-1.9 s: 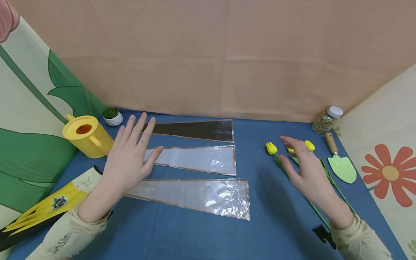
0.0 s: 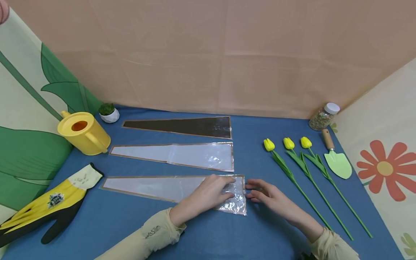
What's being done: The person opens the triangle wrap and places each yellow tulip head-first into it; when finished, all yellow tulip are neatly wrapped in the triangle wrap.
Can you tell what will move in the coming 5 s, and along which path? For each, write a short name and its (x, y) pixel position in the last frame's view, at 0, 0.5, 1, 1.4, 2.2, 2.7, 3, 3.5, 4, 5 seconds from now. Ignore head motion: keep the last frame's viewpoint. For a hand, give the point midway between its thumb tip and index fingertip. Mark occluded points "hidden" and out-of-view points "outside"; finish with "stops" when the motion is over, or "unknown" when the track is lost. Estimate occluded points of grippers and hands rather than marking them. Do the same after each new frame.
left hand: (232, 189) (232, 192) (231, 191) (231, 191) (228, 190) (228, 189) (231, 189) (230, 192) (226, 192) (224, 187)
right hand: (246, 186) (244, 186) (246, 185) (245, 184) (236, 182) (250, 179) (241, 186) (235, 187) (231, 186) (238, 186)

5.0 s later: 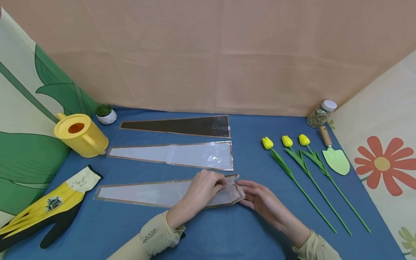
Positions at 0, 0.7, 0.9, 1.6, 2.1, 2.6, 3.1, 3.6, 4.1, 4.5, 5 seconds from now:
yellow tulip with green stem: (295, 181) (295, 181) (295, 181) (295, 181) (295, 180) (294, 180) (296, 177) (300, 172) (303, 173) (305, 173) (299, 176)
right hand: (237, 185) (258, 178) (275, 177) (292, 181) (291, 180) (290, 182) (290, 178) (296, 171) (299, 171) (301, 174) (294, 176)

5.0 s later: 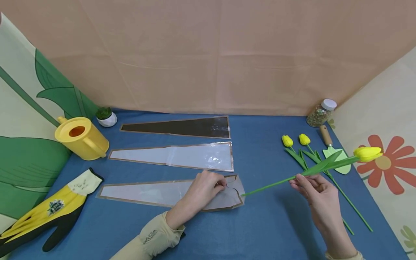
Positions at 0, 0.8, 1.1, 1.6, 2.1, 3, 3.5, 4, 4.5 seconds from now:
yellow tulip with green stem: (300, 176) (274, 183) (270, 184) (259, 188) (249, 186) (242, 186) (234, 186) (230, 189) (228, 189)
right hand: (294, 176) (270, 181) (267, 183) (257, 186) (250, 185) (242, 185) (236, 187) (229, 188) (228, 189)

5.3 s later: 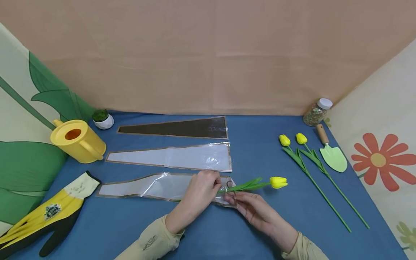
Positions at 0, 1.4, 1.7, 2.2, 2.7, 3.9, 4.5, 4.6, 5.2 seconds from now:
yellow tulip with green stem: (223, 191) (224, 194) (223, 193) (223, 194) (223, 194) (227, 193) (216, 194) (213, 194) (206, 195)
right hand: (230, 193) (274, 192) (273, 193) (275, 190) (273, 189) (269, 180) (257, 184) (254, 184) (246, 184)

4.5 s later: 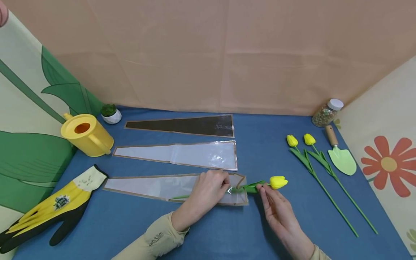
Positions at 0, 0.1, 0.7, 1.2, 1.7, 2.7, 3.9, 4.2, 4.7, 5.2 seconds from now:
yellow tulip with green stem: (221, 192) (218, 192) (211, 193) (207, 193) (203, 193) (201, 194) (204, 195) (204, 196) (200, 197) (190, 196)
right hand: (263, 184) (259, 184) (251, 184) (247, 183) (242, 182) (239, 185) (261, 181) (262, 187) (260, 189) (251, 191)

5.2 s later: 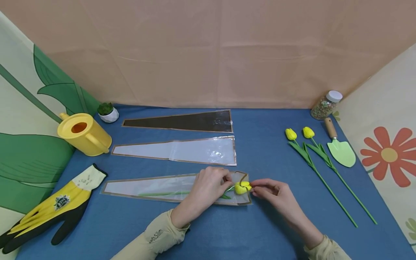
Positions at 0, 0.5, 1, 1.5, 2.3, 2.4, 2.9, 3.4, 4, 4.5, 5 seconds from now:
yellow tulip with green stem: (190, 192) (179, 192) stops
left hand: (229, 183) (229, 182) (235, 189) (225, 163) (224, 145) (223, 146) (223, 147) (224, 147) (225, 150) stops
right hand: (250, 186) (241, 186) (257, 167) (245, 151) (237, 145) (236, 145) (233, 141) (235, 137) (230, 143) stops

